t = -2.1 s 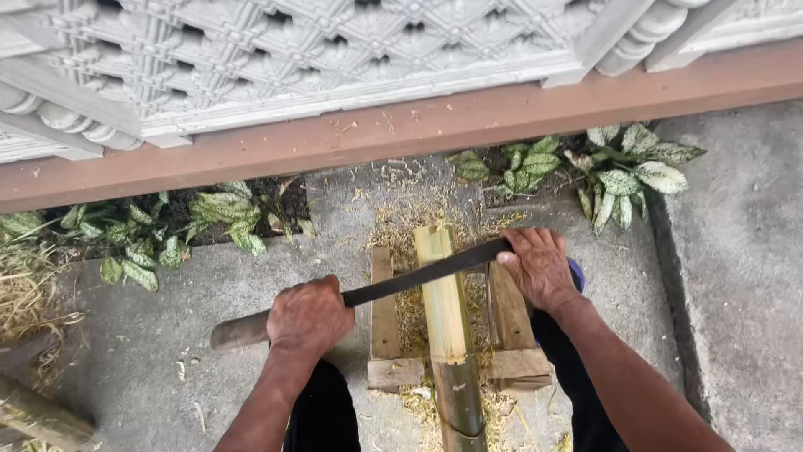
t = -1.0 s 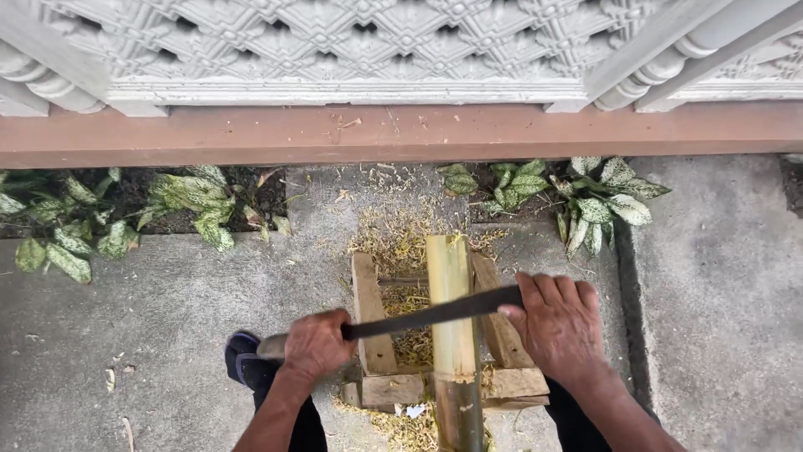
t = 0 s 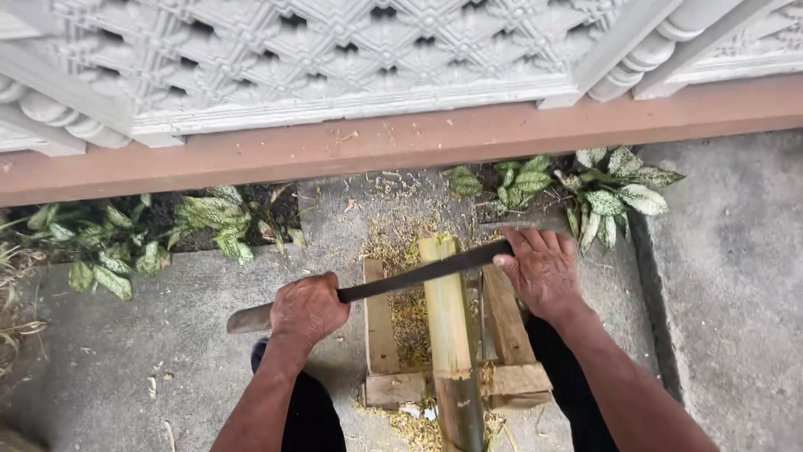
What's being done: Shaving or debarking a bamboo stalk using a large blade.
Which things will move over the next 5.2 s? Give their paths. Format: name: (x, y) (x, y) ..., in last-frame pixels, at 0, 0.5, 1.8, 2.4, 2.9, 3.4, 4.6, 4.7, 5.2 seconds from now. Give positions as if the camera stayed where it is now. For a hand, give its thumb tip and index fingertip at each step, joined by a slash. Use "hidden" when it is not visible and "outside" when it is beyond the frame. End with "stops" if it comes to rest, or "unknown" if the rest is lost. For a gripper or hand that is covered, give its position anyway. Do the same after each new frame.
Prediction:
machete with wooden handle: (383, 285) (385, 288) (386, 279) (390, 283) (391, 281) (394, 276) (398, 277) (399, 264) (397, 271)
left hand: (342, 297)/(331, 296) (333, 301)/(326, 304) (338, 298)/(331, 302) (345, 303)/(335, 313) (344, 301)/(340, 307) (349, 289)/(343, 291) (354, 298)/(347, 296) (353, 289)/(341, 286) (352, 299)/(344, 300)
right hand: (499, 260)/(512, 232) (504, 268)/(507, 241) (495, 230)/(498, 203) (496, 241)/(505, 214) (496, 240)/(506, 206) (500, 235)/(513, 208) (491, 235)/(505, 206) (492, 234)/(505, 211) (491, 232)/(503, 203)

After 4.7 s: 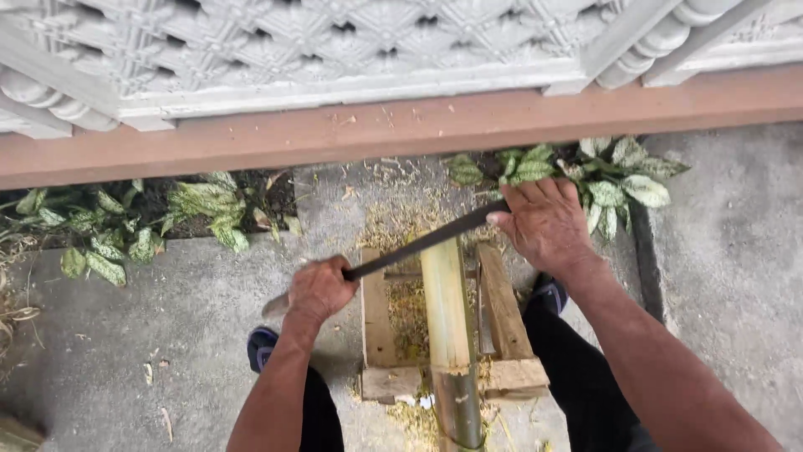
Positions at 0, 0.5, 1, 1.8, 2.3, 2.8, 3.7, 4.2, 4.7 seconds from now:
machete with wooden handle: (401, 252) (399, 260) (397, 267) (403, 259) (408, 264) (410, 262) (403, 255) (397, 244) (344, 391)
left hand: (356, 277)/(344, 274) (354, 287)/(346, 288) (351, 282)/(339, 288) (360, 272)/(347, 274) (373, 262)/(363, 259) (374, 269)/(360, 270) (360, 282)/(345, 288) (365, 300)/(356, 297) outside/(399, 450)
right hand: (497, 223)/(510, 201) (495, 221)/(508, 192) (507, 230)/(515, 204) (518, 234)/(520, 211) (523, 250)/(519, 226) (531, 239)/(518, 216) (515, 224)/(512, 198) (495, 207)/(506, 165) (470, 219)/(472, 215)

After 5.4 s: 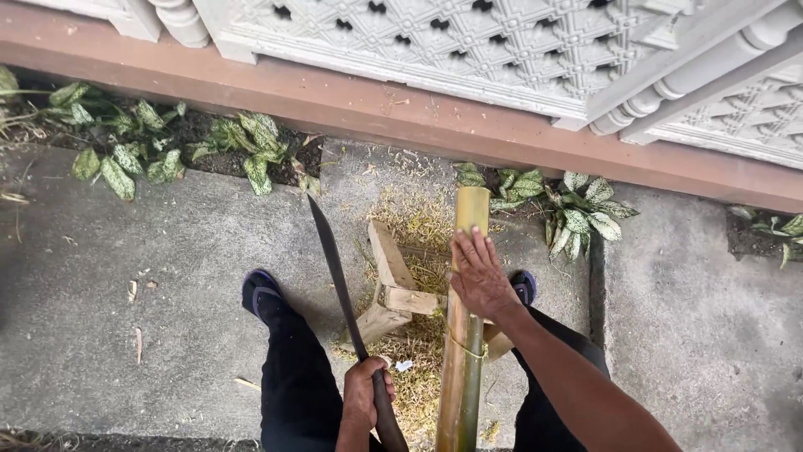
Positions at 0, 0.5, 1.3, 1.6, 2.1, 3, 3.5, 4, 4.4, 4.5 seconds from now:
machete with wooden handle: (350, 318) (389, 323) (415, 334) (417, 330) (419, 337) (414, 311) (413, 313) (412, 312) (414, 298) (411, 311)
left hand: (379, 360)/(385, 365) (399, 354)/(401, 367) (387, 337)/(368, 330) (404, 329)/(373, 319) (399, 304)/(380, 300) (378, 305)/(366, 306) (379, 299)/(365, 298) (369, 300)/(365, 297) (374, 297)/(368, 298) (376, 303)/(365, 300)
right hand: (448, 273)/(455, 236) (462, 437)/(475, 437) (513, 323)/(512, 315) (521, 316)/(516, 311) (518, 304)/(511, 303) (518, 321)/(515, 319) (516, 319)/(519, 322) (518, 320)/(518, 320) (517, 318)/(515, 317) (514, 320)/(512, 316)

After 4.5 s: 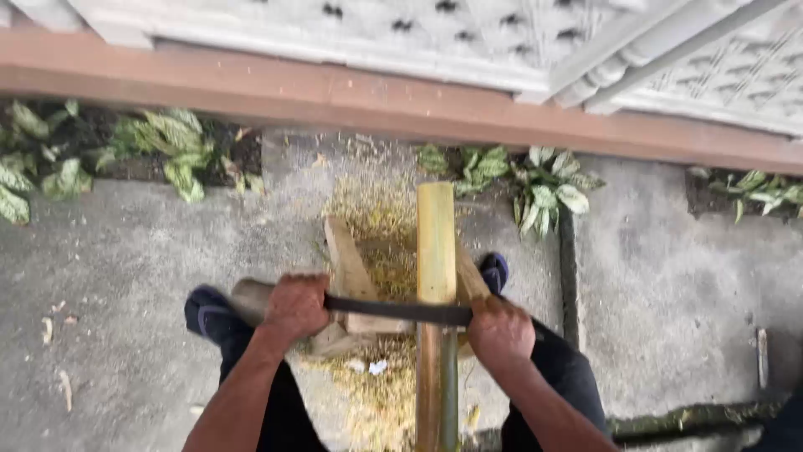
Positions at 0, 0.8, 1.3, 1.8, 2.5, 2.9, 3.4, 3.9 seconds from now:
machete with wooden handle: (370, 308) (387, 260) (388, 302) (380, 325) (383, 327) (385, 331) (383, 307) (382, 271)
left hand: (331, 302)/(318, 301) (367, 279)/(350, 273) (361, 322)/(333, 330) (355, 356)/(338, 365) (352, 361)/(332, 364) (356, 355)/(326, 364) (366, 308)/(334, 313) (352, 301)/(322, 306)
right hand: (481, 306)/(480, 303) (494, 251)/(492, 233) (463, 270)/(475, 253) (441, 270)/(447, 256) (438, 285)/(444, 273) (460, 306)/(467, 288) (452, 294)/(461, 284) (462, 268)/(468, 257)

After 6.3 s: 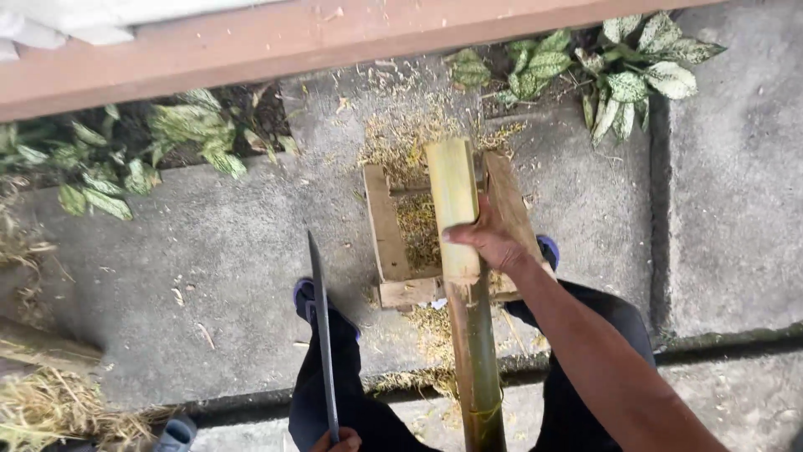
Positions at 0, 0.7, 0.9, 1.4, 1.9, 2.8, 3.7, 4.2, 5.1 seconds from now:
machete with wooden handle: (326, 364) (296, 347) (307, 347) (299, 353) (307, 359) (291, 398) (284, 351) (289, 344) (283, 317)
partly shaved bamboo stalk: (468, 296) (476, 291) (474, 300) (462, 298) (446, 279) (446, 289) (448, 274) (446, 274) (450, 265)
left hand: (358, 433)/(359, 434) (314, 395)/(310, 399) (322, 396)/(316, 399) (316, 397)/(310, 409) (329, 405)/(329, 412) (323, 432)/(322, 435) (309, 394)/(306, 399) (310, 387)/(312, 394) (284, 359)/(285, 381)
right hand: (443, 237)/(462, 194) (445, 222)/(495, 179) (438, 229)/(497, 185) (439, 260)/(481, 221) (421, 259)/(470, 220) (420, 299)/(475, 246) (428, 329)/(477, 279) (425, 323)/(476, 273) (430, 313)/(479, 263)

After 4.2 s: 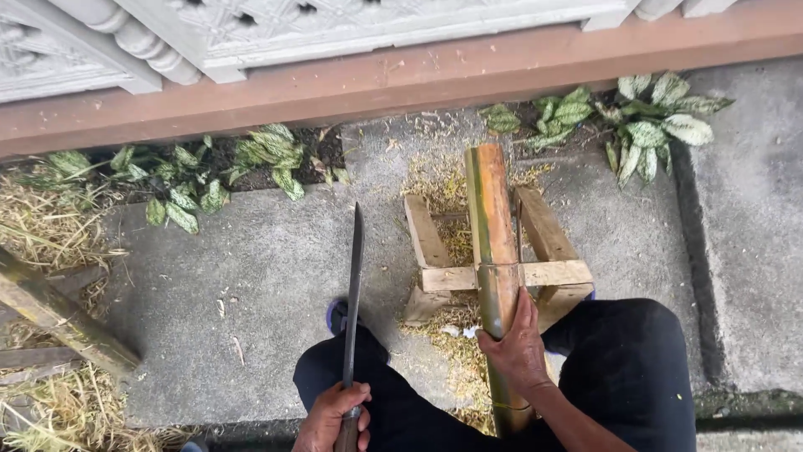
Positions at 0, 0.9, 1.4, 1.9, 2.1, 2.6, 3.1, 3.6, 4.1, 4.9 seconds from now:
machete with wooden handle: (349, 343) (336, 330) (371, 315) (354, 282) (413, 253) (429, 201) (435, 171) (433, 169) (436, 166) (439, 262)
partly shaved bamboo stalk: (501, 286) (504, 279) (529, 290) (531, 282) (522, 278) (481, 283) stops
left hand: (366, 386)/(365, 396) (336, 370)/(333, 394) (376, 354)/(370, 373) (363, 338)/(365, 337) (403, 294)/(400, 308) (410, 220)/(400, 228) (425, 177)/(405, 193) (425, 172)/(406, 187) (431, 172)/(407, 185) (428, 266)/(405, 273)
right hand: (478, 334)/(529, 288) (482, 327)/(532, 281) (505, 322)/(550, 276) (506, 319)/(550, 276) (501, 313)/(543, 276) (506, 176)/(514, 141) (509, 159)/(529, 135) (509, 155)/(533, 139) (508, 163)/(538, 145) (510, 257)/(530, 235)

